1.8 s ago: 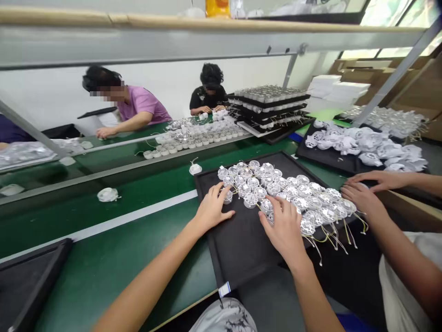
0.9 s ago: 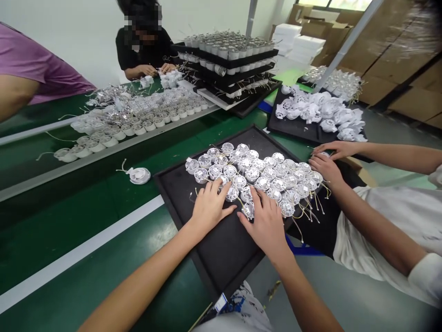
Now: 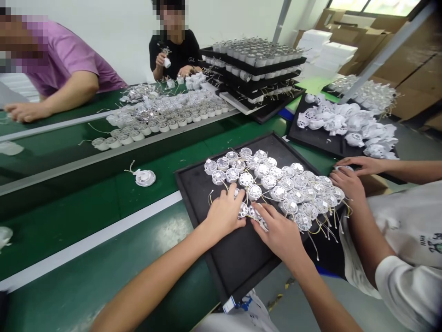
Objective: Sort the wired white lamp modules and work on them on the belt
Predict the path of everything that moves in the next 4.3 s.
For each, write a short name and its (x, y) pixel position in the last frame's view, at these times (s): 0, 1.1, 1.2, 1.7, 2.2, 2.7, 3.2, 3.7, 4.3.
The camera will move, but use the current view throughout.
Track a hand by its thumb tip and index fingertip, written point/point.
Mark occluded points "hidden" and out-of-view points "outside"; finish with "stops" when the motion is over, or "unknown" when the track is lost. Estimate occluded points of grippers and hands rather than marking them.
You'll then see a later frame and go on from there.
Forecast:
round white wired lamp module: hidden (225, 230) (229, 236) (235, 228) stops
left hand: (242, 218)/(242, 192) (230, 240)/(229, 216) (235, 242)/(232, 218) (238, 233)/(235, 205) (213, 212)/(220, 201) (222, 204)/(240, 189) (207, 205)/(234, 190) (210, 203)/(228, 190) (211, 205)/(227, 194)
right hand: (255, 218)/(252, 203) (260, 230)/(254, 211) (260, 232)/(254, 213) (246, 224)/(241, 208) (248, 234)/(243, 209) (243, 197)/(242, 186) (251, 200)/(247, 190) (240, 221)/(230, 210) (230, 204)/(233, 208)

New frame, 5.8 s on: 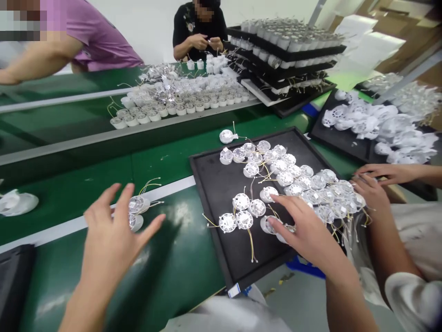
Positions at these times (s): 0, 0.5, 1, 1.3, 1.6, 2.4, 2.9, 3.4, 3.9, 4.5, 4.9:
round white wired lamp module: (227, 222) (230, 217) (202, 231) (155, 253) hidden hidden (158, 238) stops
round white wired lamp module: (244, 219) (245, 218) (216, 227) (180, 244) (184, 243) (183, 229) stops
round white wired lamp module: (241, 202) (239, 204) (207, 215) (163, 234) (169, 234) (176, 217) (163, 221) (163, 221) (163, 221) hidden hidden
pair of white wired lamp modules: (136, 213) (136, 213) (136, 213) (136, 213) (136, 213) (136, 213) (136, 209) (143, 210) (143, 222) hidden hidden
small bunch of white wired lamp modules: hidden hidden (273, 226) (273, 226) (272, 226) (250, 206) (164, 182) (153, 191) (150, 207) hidden hidden
bunch of white wired lamp modules: hidden hidden hidden hidden hidden hidden hidden hidden hidden (253, 170) (250, 158)
left hand: (161, 214)/(141, 184) (233, 223)/(244, 188) (203, 235)/(210, 195) (166, 247)/(165, 216) (191, 253)/(188, 217) (188, 233)/(190, 216) (138, 212)/(138, 195) (140, 212)/(146, 198) (139, 209)/(146, 192) (241, 171)/(256, 147) (241, 163)/(251, 146)
right hand: (271, 220)/(268, 195) (242, 224)/(238, 196) (211, 233)/(207, 203) (178, 256)/(175, 223) (267, 231)/(283, 205) (247, 209)/(254, 196) (154, 186)/(169, 173) (149, 201)/(152, 183) (147, 215)/(151, 186) (250, 182)/(257, 170) (244, 166)/(253, 149)

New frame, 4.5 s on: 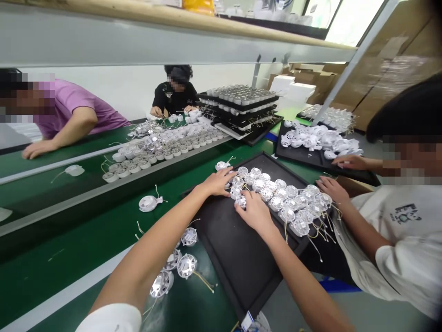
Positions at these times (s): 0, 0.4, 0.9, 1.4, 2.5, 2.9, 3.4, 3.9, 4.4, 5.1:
bunch of white wired lamp modules: (238, 193) (234, 184) (235, 176) (233, 178) (220, 259) (178, 317) outside outside outside outside
left hand: (229, 196)/(237, 174) (228, 189)/(233, 173) (227, 187)/(225, 174) (225, 188)/(226, 178) outside/(182, 300) outside/(178, 298) outside outside outside outside
right hand: (238, 203)/(242, 192) (231, 191)/(235, 175) (230, 188)/(235, 175) (234, 187)/(230, 180) (218, 255)/(202, 242) (182, 309)/(160, 288) outside outside outside outside

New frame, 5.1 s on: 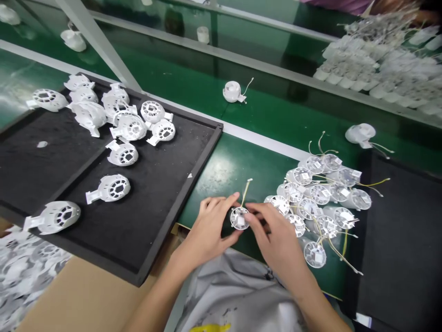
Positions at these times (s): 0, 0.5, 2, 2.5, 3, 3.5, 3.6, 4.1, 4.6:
round white wired lamp module: (240, 218) (238, 223) (250, 208) (234, 224) (235, 229) (269, 251) (282, 244) (264, 123) (231, 118)
white perforated lamp cover: hidden hidden hidden (232, 236) (235, 237) (279, 266) (293, 252) (263, 122) (231, 120)
left hand: (237, 229)/(239, 195) (234, 231)/(243, 208) (265, 253)/(275, 241) (233, 229)/(221, 193) (230, 234)/(232, 205) (257, 234)/(251, 205) (265, 226)/(259, 200) (259, 136)/(266, 126) (276, 220)/(287, 199)
right hand: (246, 216)/(243, 207) (241, 197)/(243, 209) unknown

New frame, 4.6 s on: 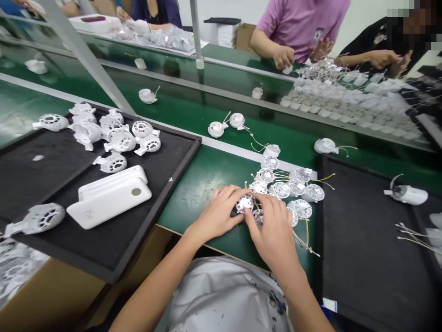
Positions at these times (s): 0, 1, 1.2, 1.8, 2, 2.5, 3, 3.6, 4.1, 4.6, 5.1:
round white wired lamp module: (244, 204) (228, 216) (227, 218) (225, 216) (224, 215) (225, 215) (226, 215) (225, 217) (226, 218) (240, 204) (245, 139)
white perforated lamp cover: (148, 144) (148, 144) (148, 144) (148, 144) (148, 144) (148, 144) (206, 169) (224, 213) (226, 215) (241, 201) (246, 140)
left hand: (245, 213)/(251, 193) (231, 226)/(231, 204) (236, 228)/(230, 210) (231, 226)/(231, 209) (229, 225)/(231, 208) (185, 161)/(174, 146) (204, 184)/(192, 162) (223, 224)/(218, 188) (222, 229)/(222, 195) (234, 208)/(234, 190) (250, 148)/(249, 133)
right hand: (249, 212)/(252, 198) (245, 208)/(239, 210) (241, 209)/(232, 205) (227, 215)/(222, 214) (226, 218)/(222, 214) (227, 220)/(224, 214) (236, 230)/(240, 204) (221, 227)/(220, 206) (222, 228)/(223, 208) (239, 208)/(236, 193) (263, 202)/(268, 190)

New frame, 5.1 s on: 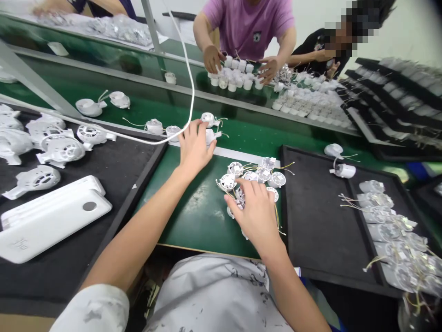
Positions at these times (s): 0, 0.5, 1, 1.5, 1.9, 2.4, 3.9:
round white wired lamp module: (227, 183) (211, 200) (198, 207) (198, 208) (199, 212) (201, 217) (176, 188)
round white wired lamp module: hidden hidden hidden (257, 228) (257, 228) (257, 228) (224, 223)
left hand: (217, 145)/(213, 130) (218, 201)/(216, 191) (201, 215)/(202, 198) (200, 218)/(202, 199) (201, 220)/(205, 200) (207, 224)/(206, 202) (221, 235)/(223, 212)
right hand: (232, 195)/(236, 183) (234, 207)/(226, 197) (234, 214)/(221, 203) (215, 209)/(212, 213) (218, 206)/(215, 210) (202, 218)/(199, 213) (218, 230)/(231, 228)

